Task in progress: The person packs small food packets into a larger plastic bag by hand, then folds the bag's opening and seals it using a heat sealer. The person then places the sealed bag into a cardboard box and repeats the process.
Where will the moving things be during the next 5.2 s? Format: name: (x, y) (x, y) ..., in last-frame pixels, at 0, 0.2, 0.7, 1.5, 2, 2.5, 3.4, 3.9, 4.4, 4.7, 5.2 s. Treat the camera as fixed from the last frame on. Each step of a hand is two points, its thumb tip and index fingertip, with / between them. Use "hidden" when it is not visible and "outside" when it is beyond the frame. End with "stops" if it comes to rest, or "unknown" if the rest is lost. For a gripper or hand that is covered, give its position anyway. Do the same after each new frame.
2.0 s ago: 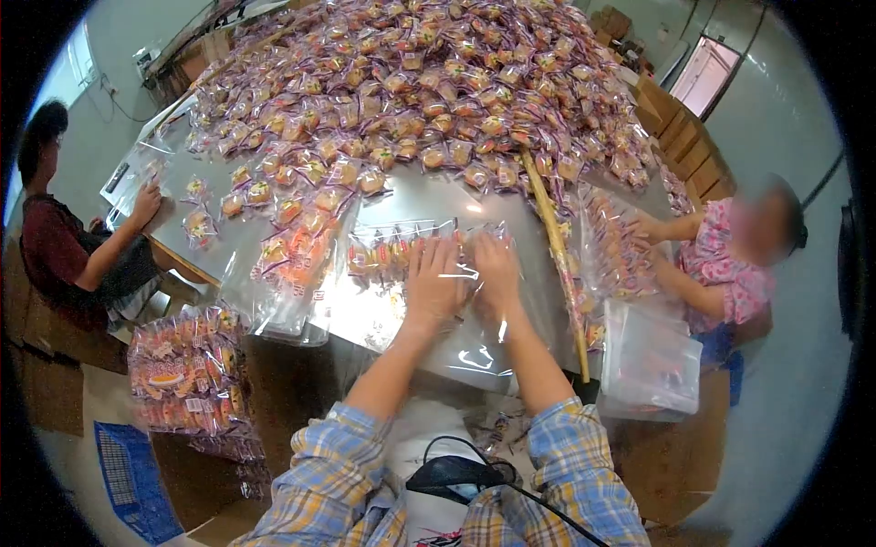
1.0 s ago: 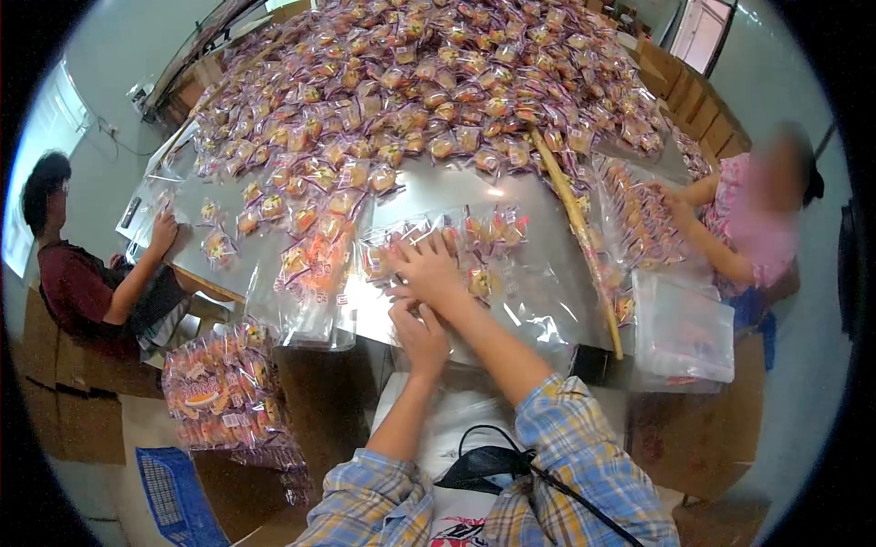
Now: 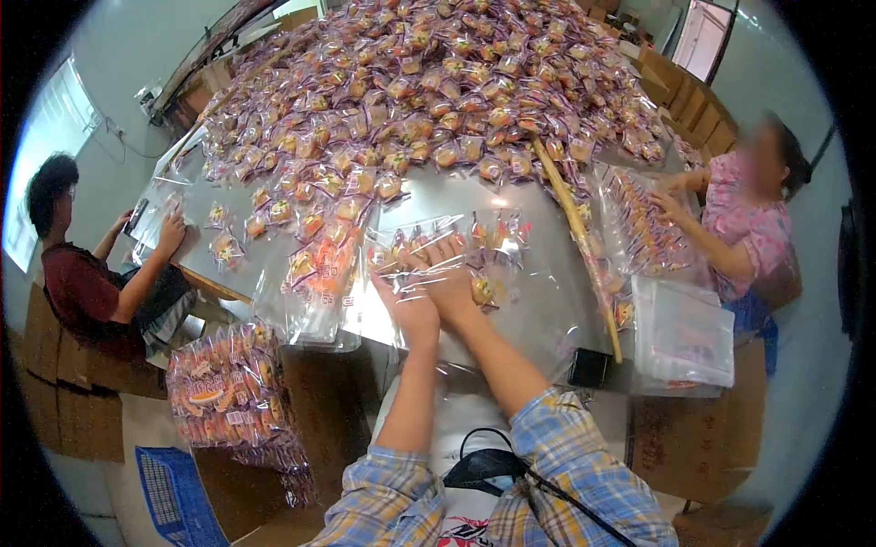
small purple-edged cake packet: (483, 289) (483, 289) (444, 298) (445, 299) (449, 297) (458, 297) (470, 300) (469, 302) (480, 296) (479, 301) (489, 296)
left hand: (414, 274)/(369, 269) (417, 275)/(375, 268) (406, 276)/(368, 269) (408, 274)/(371, 266) (426, 289)/(406, 269) (440, 267)/(433, 245) (455, 261)/(445, 238) (464, 270)/(456, 247) stops
right hand: (413, 277)/(406, 253) (410, 273)/(405, 249) (441, 315)/(446, 287) (443, 316)/(446, 284) (444, 318)/(447, 284) (440, 323)/(450, 284) (465, 313)/(481, 297) (476, 310)/(482, 281) (459, 304)/(486, 267) (459, 314)/(482, 274) (472, 307)/(490, 284)

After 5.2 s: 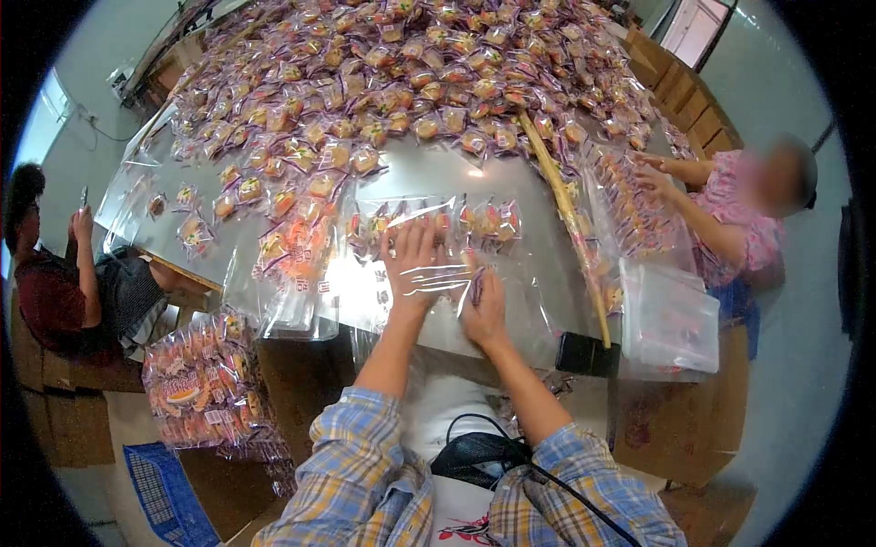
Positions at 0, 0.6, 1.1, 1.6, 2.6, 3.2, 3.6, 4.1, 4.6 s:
small purple-edged cake packet: (474, 278) (474, 278) (486, 265) (478, 245) (457, 222) (453, 222) (445, 221) hidden hidden
left hand: (442, 249)/(434, 226) (393, 237)/(383, 235) (424, 257)/(414, 239) (442, 251)/(441, 225) (420, 242)/(418, 230) (432, 240)/(420, 218) (428, 237)/(416, 217) (429, 240)/(419, 230) (440, 243)/(437, 213)
right hand: (456, 290)/(474, 265) (458, 290)/(484, 258) (477, 279)/(495, 244) (455, 262)/(485, 229) (446, 238)/(456, 210) (443, 238)/(440, 214) (442, 233)/(438, 208) (441, 233)/(444, 206) (462, 249)/(467, 235)

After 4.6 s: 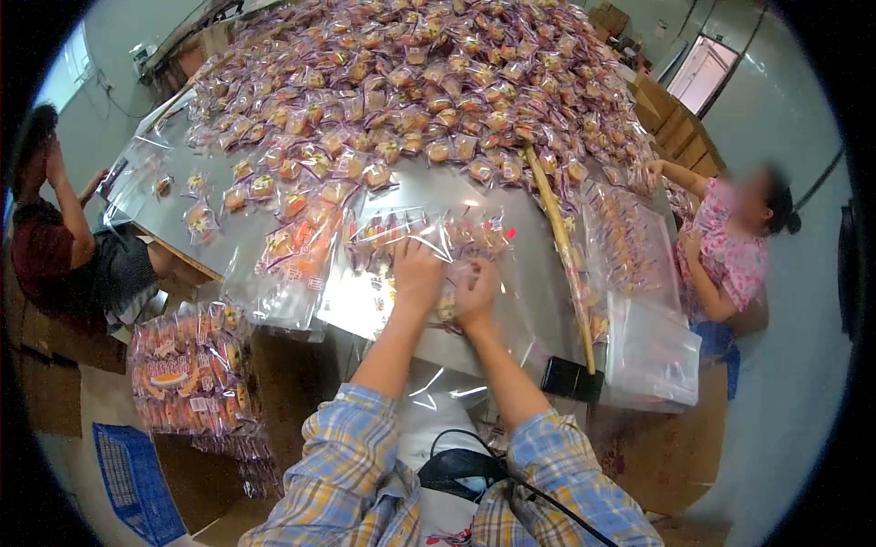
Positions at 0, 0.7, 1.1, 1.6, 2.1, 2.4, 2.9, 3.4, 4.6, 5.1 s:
large clear plastic bag: (431, 282) (430, 287) (434, 285) (432, 285) (432, 286) (430, 291) (438, 299) (430, 296) (426, 291) (429, 285)
small purple-edged cake packet: (446, 306) (446, 306) (446, 306) (446, 306) (455, 298) (449, 308) (463, 298) (448, 278) (439, 245) (445, 243)
left hand: (443, 260)/(443, 232) (433, 265)/(435, 241) (443, 268)/(444, 244) (438, 267)/(436, 240) (434, 267)/(436, 238) (433, 271)/(436, 246) (436, 281)/(431, 262) (427, 279)/(423, 263) (428, 264)/(421, 238) (425, 269)/(423, 237)
right hand: (463, 268)/(469, 256) (461, 273)/(462, 268) (457, 278)/(457, 250) (449, 273)/(455, 252) (433, 300)/(454, 271) (431, 324)/(455, 287) (462, 298)/(474, 277) (443, 275)/(459, 247) (442, 260)/(447, 230) (442, 247)/(443, 224)

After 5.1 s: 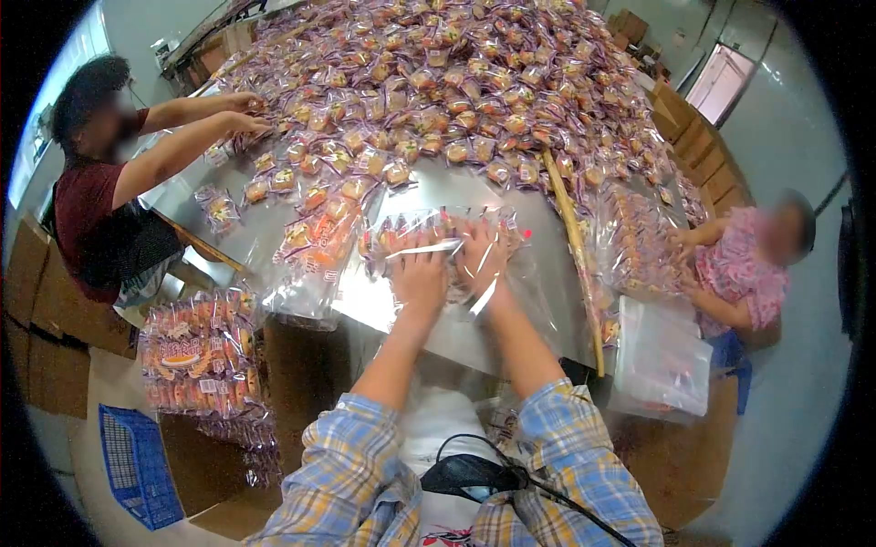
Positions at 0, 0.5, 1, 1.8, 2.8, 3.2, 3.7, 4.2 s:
large clear plastic bag: (443, 280) (438, 282) (460, 320) (461, 324) (449, 316) (451, 312) (458, 322) (455, 408)
small purple-edged cake packet: hidden hidden hidden hidden (506, 147) (514, 173) (546, 202) (645, 324)
left hand: (440, 265)/(439, 233) (451, 297)/(450, 274) (447, 313)/(439, 296) (446, 339)/(436, 316) (447, 338)/(440, 318) (447, 334)/(440, 310) (466, 381)/(467, 364) (415, 443)/(415, 440)
right hand: (458, 244)/(459, 221) (453, 280)/(459, 252) (466, 338)/(475, 313) (518, 229)/(528, 206) (481, 164)/(514, 138) (485, 185)/(507, 163) (543, 213)/(568, 189) (643, 331)/(667, 314)

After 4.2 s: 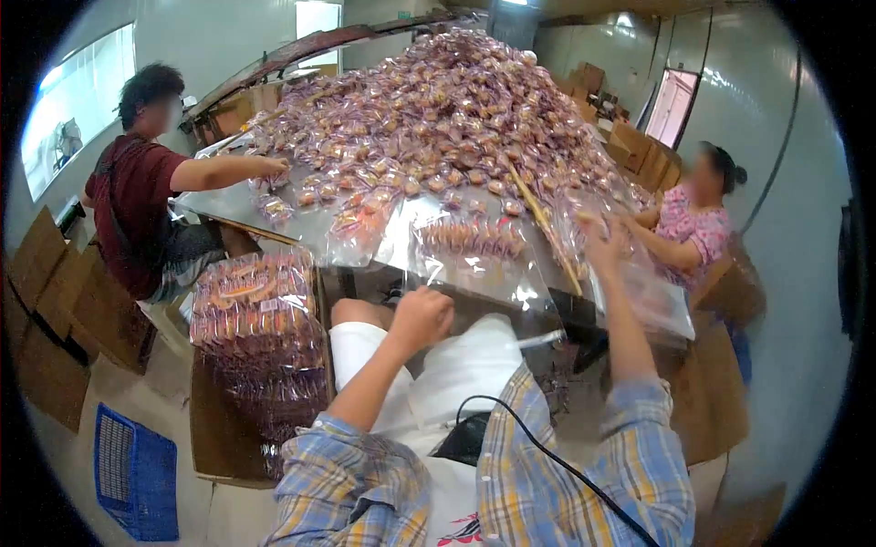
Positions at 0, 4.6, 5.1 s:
handful of wrapped cake packets: hidden (492, 197) (530, 222)
left hand: (450, 313)/(449, 309) (340, 443)/(336, 444) (394, 306)/(391, 299)
right hand: (586, 222)/(601, 214) (496, 206)/(498, 192) (531, 230)/(533, 214)

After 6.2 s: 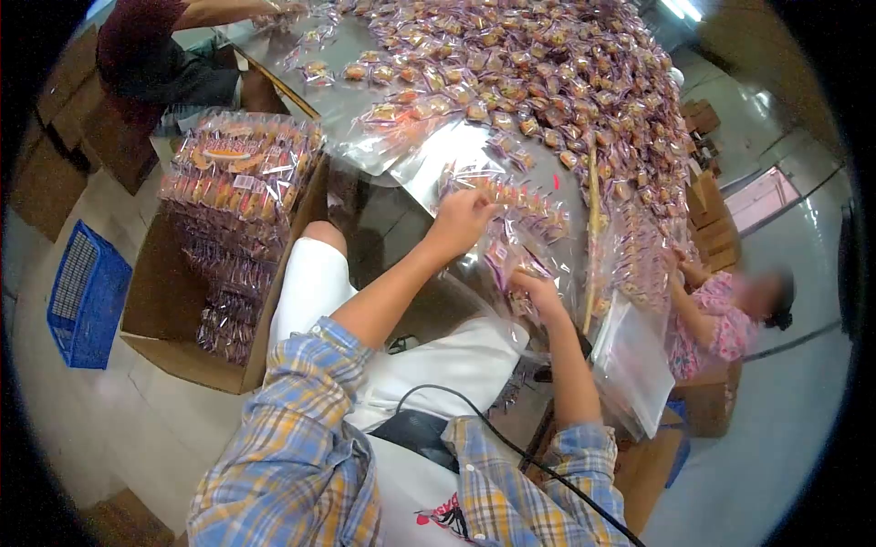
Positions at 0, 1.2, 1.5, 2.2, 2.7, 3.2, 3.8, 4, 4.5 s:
large clear plastic bag: (501, 249) (507, 230) (504, 228) (506, 227) (504, 220) stops
handful of wrapped cake packets: (512, 278) (502, 232) (502, 236) (500, 236) (487, 228) (479, 218) (485, 214) (494, 214) (485, 214)
left hand: (495, 208)/(486, 207) (462, 235)/(461, 221) (448, 239)/(448, 227) (445, 249)/(448, 240) (445, 259)/(448, 254) (444, 262)/(444, 257) stops
right hand: (508, 280)/(511, 265) (504, 240)/(521, 216) (511, 248)/(521, 221) (475, 254)/(500, 233) (484, 222)/(490, 213) (466, 205)/(469, 194) (474, 222)/(487, 206) (489, 221)/(508, 203) (467, 213)/(476, 199)

